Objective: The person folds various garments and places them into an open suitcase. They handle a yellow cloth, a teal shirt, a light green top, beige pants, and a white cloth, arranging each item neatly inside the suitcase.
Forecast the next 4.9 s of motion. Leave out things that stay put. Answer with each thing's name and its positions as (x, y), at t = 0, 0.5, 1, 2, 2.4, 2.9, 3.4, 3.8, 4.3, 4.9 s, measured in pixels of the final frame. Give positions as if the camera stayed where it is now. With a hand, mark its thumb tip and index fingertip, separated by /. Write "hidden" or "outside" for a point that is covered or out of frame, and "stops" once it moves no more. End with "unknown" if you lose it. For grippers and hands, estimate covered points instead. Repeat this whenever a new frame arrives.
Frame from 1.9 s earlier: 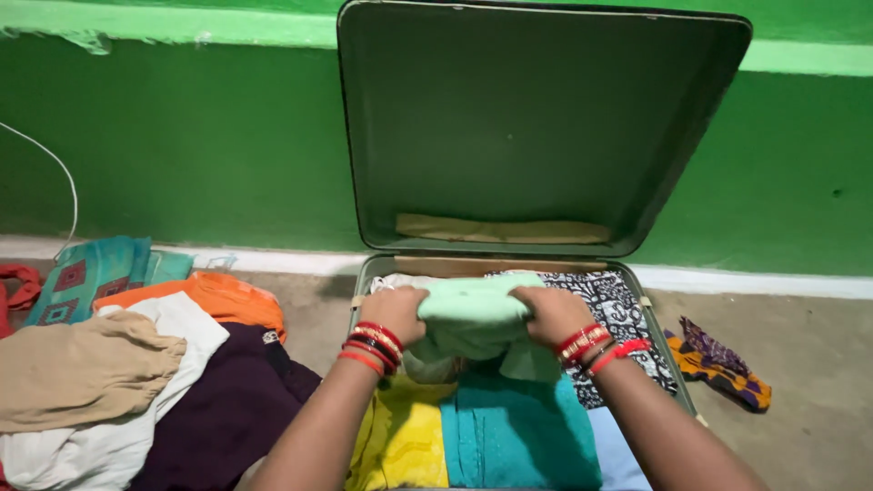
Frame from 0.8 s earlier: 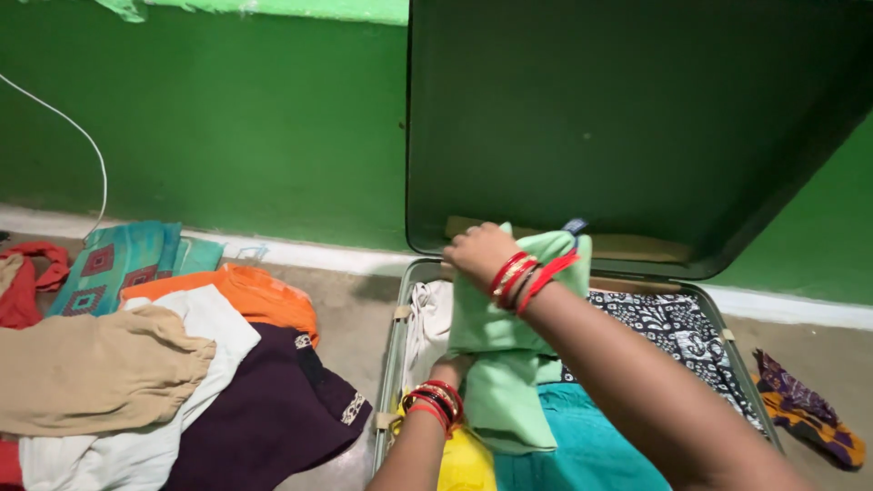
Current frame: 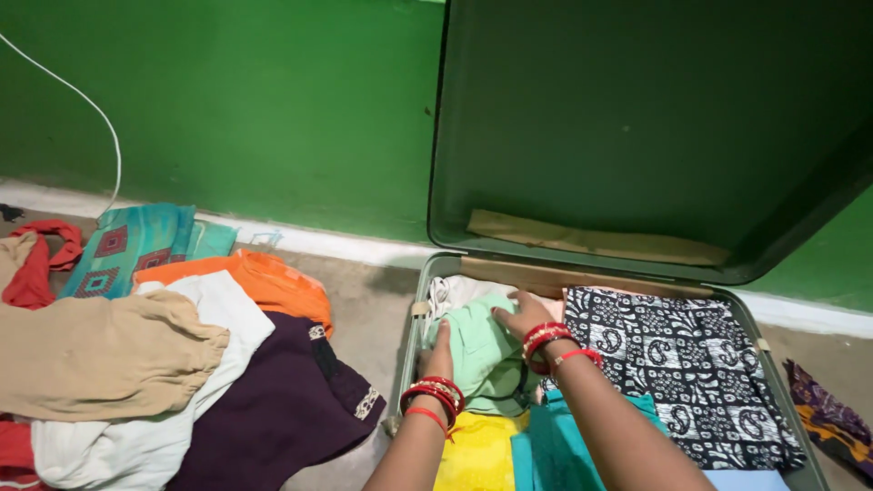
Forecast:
light green top: (480, 349) (487, 358) (486, 336) (488, 335) (492, 328) (485, 336) stops
left hand: (445, 323)/(436, 345) (457, 335)/(465, 337) (465, 329)/(438, 298) (459, 295)/(447, 278) (490, 333)/(489, 288) (474, 371)/(473, 305) (473, 372)/(472, 307) (473, 370)/(469, 308) (464, 390)/(454, 358) (274, 377)/(236, 331)
right hand: (492, 312)/(509, 294) (510, 351)/(519, 326) (511, 341)/(525, 321) (515, 352)/(541, 314) (509, 346)/(536, 312) (478, 368)/(489, 309) (507, 417)/(489, 367) (505, 414)/(480, 373) (504, 420)/(488, 382) (359, 393)/(350, 345)

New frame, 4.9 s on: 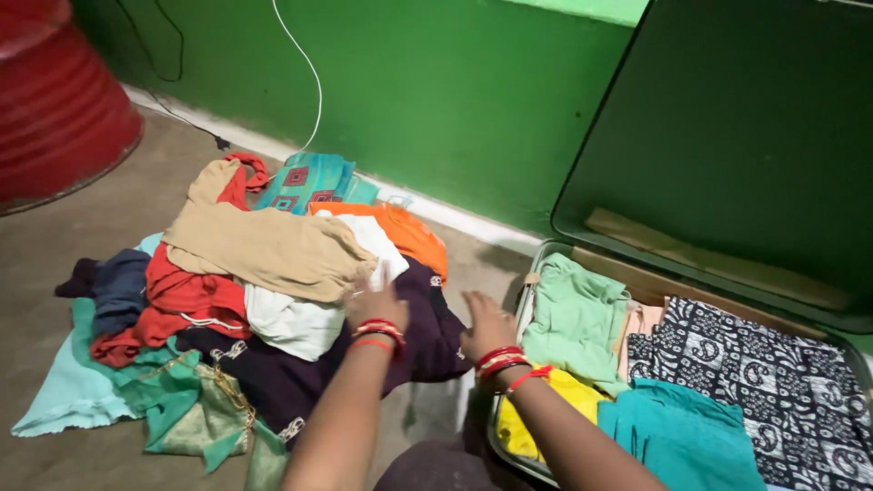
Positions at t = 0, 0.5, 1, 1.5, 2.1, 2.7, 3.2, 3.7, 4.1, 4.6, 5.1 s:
beige pants: (262, 248) (248, 243) (393, 297) (462, 351) (477, 350) (522, 381) (663, 351) (743, 394) (698, 434) (653, 409) (730, 289)
left hand: (406, 304)/(386, 263) (363, 269)/(352, 265) (562, 302)/(562, 277) (651, 359)/(650, 282) (709, 373)/(688, 339) (677, 280)/(682, 269) (716, 257)/(707, 220) (747, 224)/(730, 208) (808, 337)/(822, 301) (858, 402)/(818, 286) (603, 302)/(617, 287)
right hand: (469, 332)/(468, 293) (440, 344)/(446, 300) (513, 296)/(517, 279) (621, 379)/(619, 354) (653, 385)/(662, 348) (705, 437)/(705, 398) outside outside (849, 294)/(823, 297) outside outside

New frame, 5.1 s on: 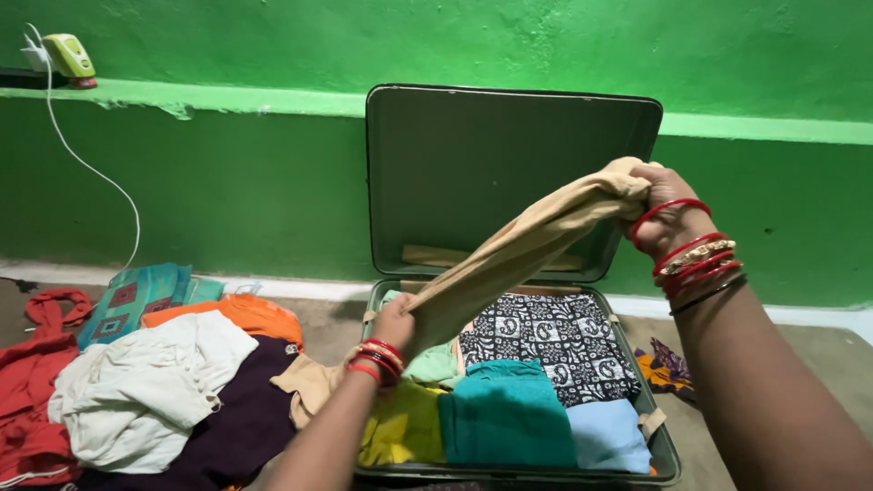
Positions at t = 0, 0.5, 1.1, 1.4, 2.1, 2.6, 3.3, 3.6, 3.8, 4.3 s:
beige pants: (471, 280) (485, 269) (510, 287) (498, 396) (485, 408) (474, 410) (478, 408) (475, 411) (477, 411) (468, 410)
left hand: (415, 314)/(423, 300) (390, 313)/(396, 299) (367, 331)/(378, 308) (409, 424)/(420, 417) (383, 389)/(365, 366) (360, 362)/(358, 345) (367, 367)/(359, 380) (345, 353)/(352, 351) (345, 355)/(359, 353) (355, 367)/(364, 370)
right hand: (626, 169)/(624, 166) (681, 182)/(666, 180) (689, 260)/(660, 244) (661, 343)/(656, 337) (627, 402)/(632, 384) (619, 404)/(622, 386) (622, 404)/(626, 385) (624, 406)/(629, 385) (621, 406)/(624, 385) (590, 406)/(602, 378)

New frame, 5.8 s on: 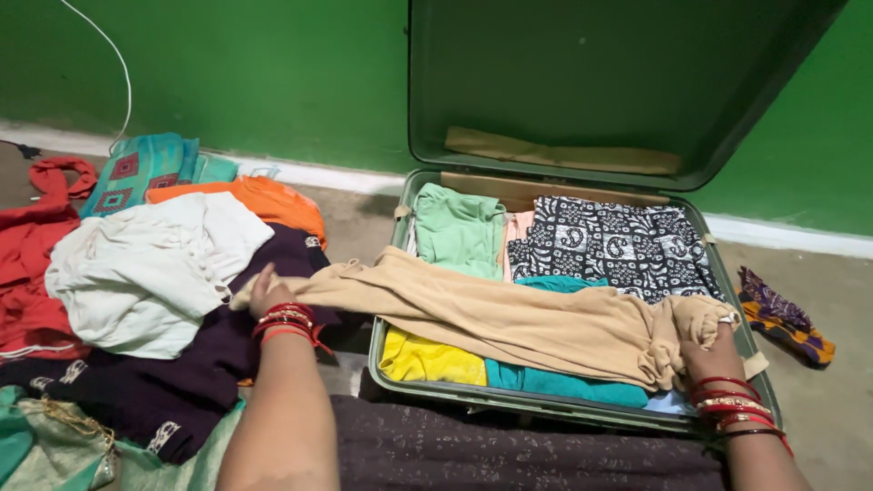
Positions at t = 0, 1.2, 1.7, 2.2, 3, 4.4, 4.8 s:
beige pants: (498, 321) (503, 325) (498, 322) (501, 323) (553, 329) (570, 305) (516, 331)
left hand: (276, 275)/(281, 269) (379, 272)/(378, 263) (341, 261)/(331, 251) (347, 303)/(347, 307) (459, 326)/(453, 309) (399, 217)/(379, 210) (382, 215)/(355, 203)
right hand: (685, 343)/(711, 320) (682, 342)/(712, 318) (685, 342)/(708, 318) (686, 343)/(707, 324) (681, 347)/(709, 324) (752, 327)/(753, 300) (650, 331)/(647, 313)

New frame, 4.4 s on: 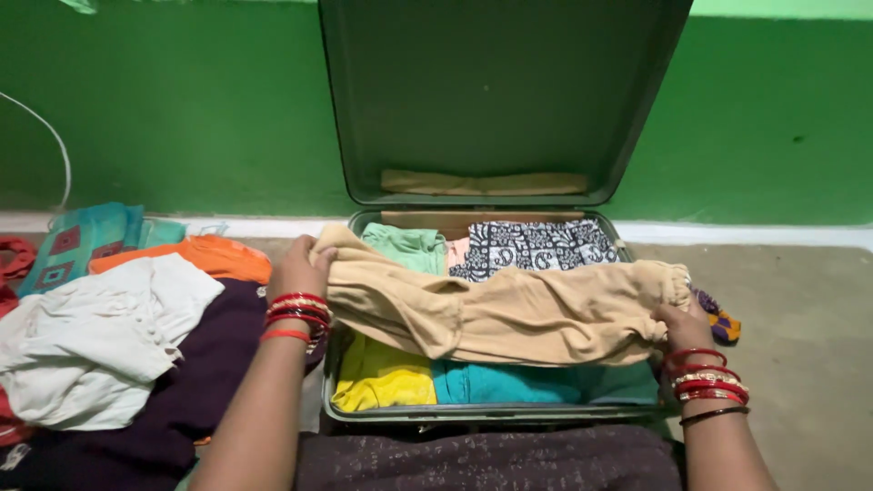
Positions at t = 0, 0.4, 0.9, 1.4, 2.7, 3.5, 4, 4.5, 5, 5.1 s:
beige pants: (498, 311) (455, 342) (488, 316) (504, 320) (409, 247) (422, 273) (415, 266) (406, 268) (398, 276) (403, 277)
left hand: (332, 249)/(314, 245) (314, 249)/(289, 241) (557, 306)/(548, 291) (441, 301)/(447, 300) (380, 278)/(353, 263) (393, 290)/(372, 271) (410, 306)/(420, 302) (408, 304)/(399, 282) (414, 336)/(403, 288) (414, 336)/(404, 289)
right hand: (655, 310)/(655, 287) (578, 326)/(575, 310) (577, 314)/(557, 304) (572, 292)/(557, 281) (452, 218)/(436, 189) (421, 221)/(407, 203) (415, 206)/(409, 192) (421, 210)/(420, 186) (402, 279)/(390, 226) (402, 279)/(387, 225)

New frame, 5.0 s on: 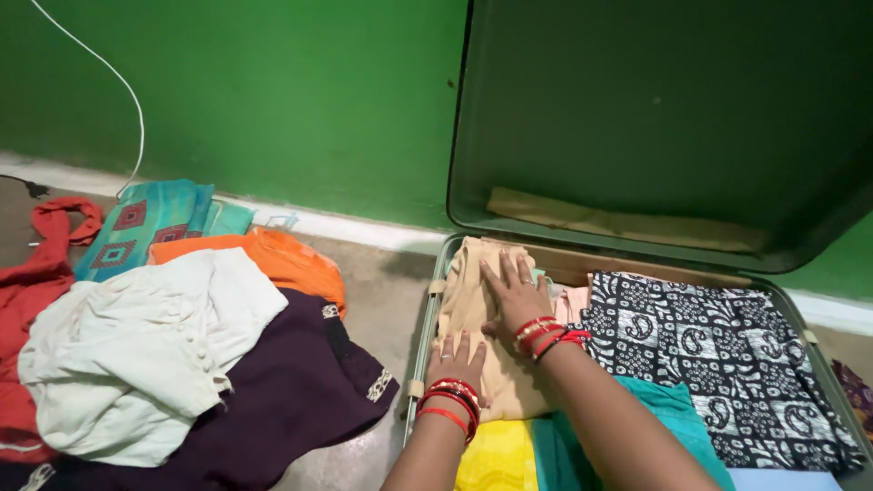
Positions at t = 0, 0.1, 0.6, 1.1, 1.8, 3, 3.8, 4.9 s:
beige pants: (484, 330) (488, 331) (487, 330) (500, 332) (509, 331) (500, 321) stops
white cloth: (143, 352) (143, 352) (143, 352) (143, 352) (143, 352) (143, 352) (143, 352) (289, 351)
left hand: (488, 406)/(481, 339) (487, 405)/(481, 339) (488, 385)/(480, 344) (478, 318)/(479, 299) (501, 256)/(483, 258) (488, 403)/(496, 327) (406, 396)/(401, 355) (553, 409)/(540, 365)
right hand: (486, 332)/(482, 262) (485, 332)/(477, 258) (485, 329)/(486, 266) (550, 291)/(545, 284) (544, 272)/(546, 269) (519, 389)/(512, 365) (471, 417)/(472, 371) (579, 327)/(546, 313)

